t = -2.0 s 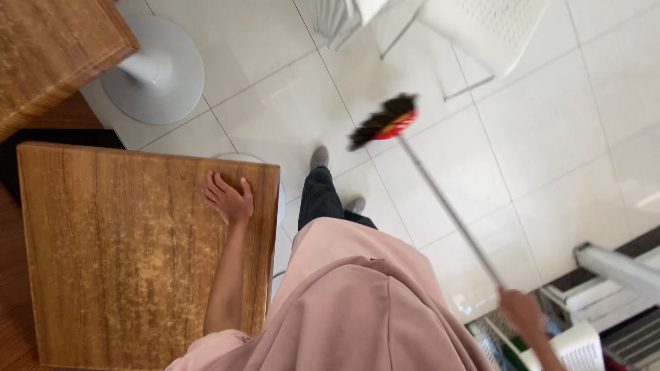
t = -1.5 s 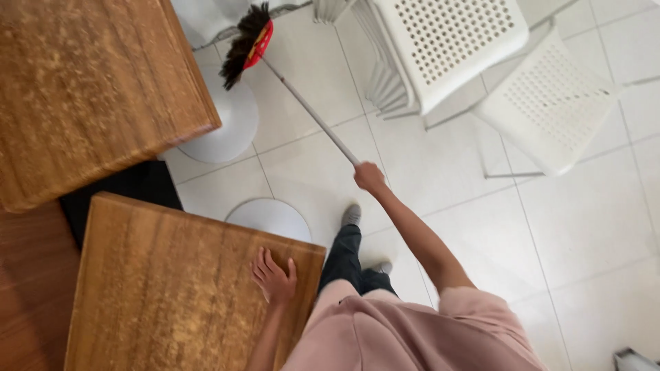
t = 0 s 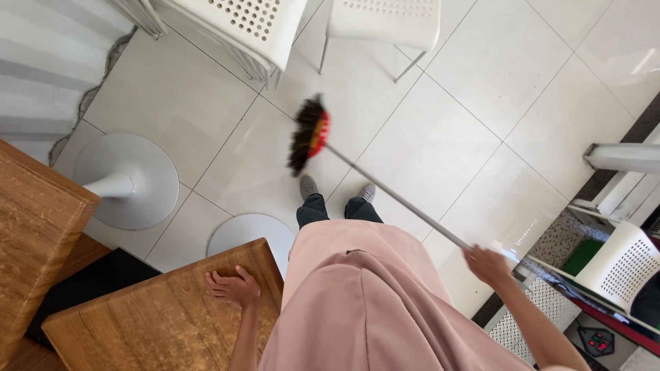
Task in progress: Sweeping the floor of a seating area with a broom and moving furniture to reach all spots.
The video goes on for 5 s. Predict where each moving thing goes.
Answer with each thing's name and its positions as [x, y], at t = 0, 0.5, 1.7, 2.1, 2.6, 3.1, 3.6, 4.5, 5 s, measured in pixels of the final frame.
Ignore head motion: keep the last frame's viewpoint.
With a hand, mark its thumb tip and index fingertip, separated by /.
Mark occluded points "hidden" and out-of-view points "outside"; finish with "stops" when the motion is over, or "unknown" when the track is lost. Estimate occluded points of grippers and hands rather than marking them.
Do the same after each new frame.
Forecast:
broom with red head, dark bristles and grey handle: [387, 190] [305, 182] [511, 184] [343, 195] [381, 172] [532, 134] [539, 236] [458, 266] [524, 167]
left hand: [235, 266]/[215, 272] [234, 269]/[214, 274] [226, 249]/[207, 252] [219, 242]/[209, 244] [251, 227]/[221, 238] unknown
right hand: [463, 252]/[469, 252] [376, 198]/[378, 199] [561, 247]/[575, 259] [399, 224]/[399, 220] [438, 184]/[442, 186] [571, 159]/[571, 160] [556, 277]/[551, 282] [451, 281]/[444, 287] [497, 207]/[492, 209]

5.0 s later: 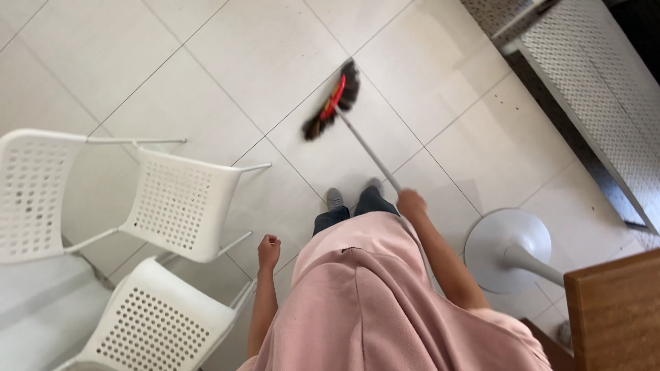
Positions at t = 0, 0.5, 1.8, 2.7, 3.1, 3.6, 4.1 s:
broom with red head, dark bristles and grey handle: [369, 151] [480, 134] [457, 130] [449, 122] [597, 181] [552, 142] [460, 5]
left hand: [279, 239]/[277, 238] [277, 245]/[278, 246] [283, 240]/[280, 239] [298, 226]/[296, 226] [307, 195]/[303, 193] [312, 199]/[309, 200] [315, 200]/[312, 201]
right hand: [403, 199]/[405, 200] [536, 163]/[555, 177] [507, 162]/[508, 160] [521, 158]/[534, 168] [642, 217]/[654, 224] [571, 170]/[575, 171] [506, 24]/[516, 30]

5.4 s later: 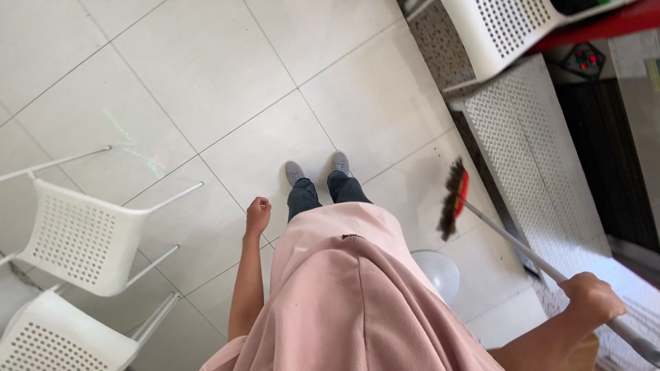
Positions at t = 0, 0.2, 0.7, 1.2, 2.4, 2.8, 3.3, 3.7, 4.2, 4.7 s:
broom with red head, dark bristles and grey handle: [526, 250] [503, 266] [468, 227] [376, 130] [362, 222] [342, 205] [271, 84] [296, 128] [318, 250] [271, 142]
left hand: [268, 201]/[268, 200] [262, 207]/[262, 204] [255, 215]/[254, 212] [261, 221]/[260, 222] [402, 275]/[417, 272] [424, 267]/[437, 267] [411, 265]/[422, 263] [400, 256]/[410, 253] [398, 249]/[404, 246] [405, 206]/[416, 202]
right hand: [555, 278]/[573, 290] [530, 288]/[537, 295] [480, 267]/[485, 269] [426, 169]/[432, 173] [392, 166]/[396, 160] [350, 152]/[352, 142] [281, 40]/[281, 17] [304, 76]/[315, 49] [321, 203]/[321, 197] [275, 80]/[276, 63]

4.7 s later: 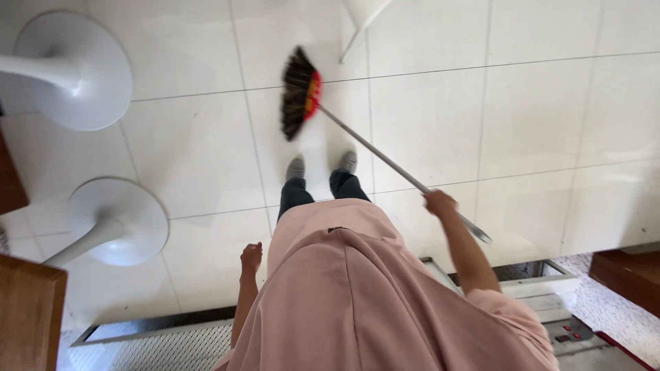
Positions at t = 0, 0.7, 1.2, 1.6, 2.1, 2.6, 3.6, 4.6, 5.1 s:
broom with red head, dark bristles and grey handle: [373, 149] [504, 151] [342, 158] [197, 139] [263, 105] [468, 119] [366, 135] [88, 85] [217, 60]
left hand: [261, 239]/[261, 246] [278, 215]/[277, 219] [268, 219]/[269, 224] [273, 245]/[277, 251] [264, 237]/[268, 245] [251, 193]/[255, 198] [254, 186]/[255, 191] unknown
right hand: [419, 195]/[430, 198] [531, 222]/[540, 237] [412, 184]/[423, 184] [259, 135]/[267, 132] [331, 128]/[334, 124] [527, 155]/[545, 157] [417, 191]/[433, 202] [160, 86]/[164, 89] [304, 57]/[309, 59]

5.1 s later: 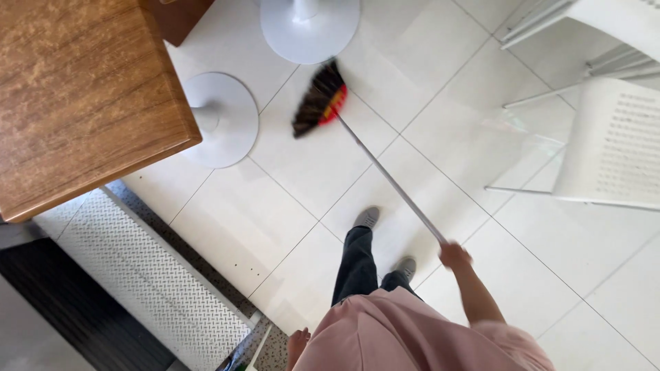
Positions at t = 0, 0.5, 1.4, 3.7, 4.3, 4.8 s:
broom with red head, dark bristles and grey handle: [379, 167] [482, 293] [456, 86] hidden hidden [340, 355]
white perforated plastic chair: [621, 144] [621, 144] [621, 144] [621, 144] [586, 193] [596, 241]
left hand: [310, 329]/[311, 335] [331, 292]/[326, 295] [308, 296]/[306, 311] [609, 219]/[617, 213] outside outside/[646, 231]
right hand: [442, 246]/[441, 245] outside [488, 150]/[498, 152] unknown

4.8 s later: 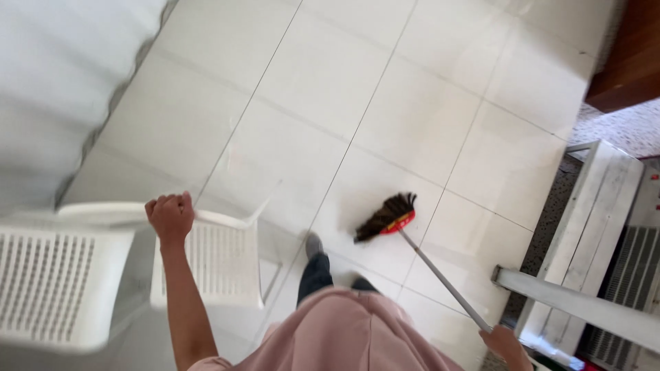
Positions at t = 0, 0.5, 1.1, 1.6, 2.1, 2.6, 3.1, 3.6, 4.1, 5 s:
broom with red head, dark bristles and grey handle: [445, 281] [414, 187] [306, 150] [313, 149] [353, 79] [264, 145] [180, 219] [190, 188] [297, 91] [190, 178]
white perforated plastic chair: [204, 253] [203, 226] [227, 277] [228, 288] [223, 314] [224, 350] [250, 327] [234, 310] [237, 317] [251, 329]
left hand: [183, 193]/[185, 210] [186, 276]/[161, 256] [243, 352]/[211, 347] [226, 364]/[202, 361] outside outside outside [241, 360]/[244, 369] [232, 363]/outside [294, 361]/[290, 365]
right hand: [478, 331]/[490, 345] [480, 226]/[496, 239] [349, 136]/[358, 134] [345, 122]/[344, 123] [386, 63]/[398, 59] [312, 119]/[323, 118] [213, 186]/[214, 185] [226, 161]/[228, 158] [341, 72]/[348, 67] [228, 152]/[231, 146]

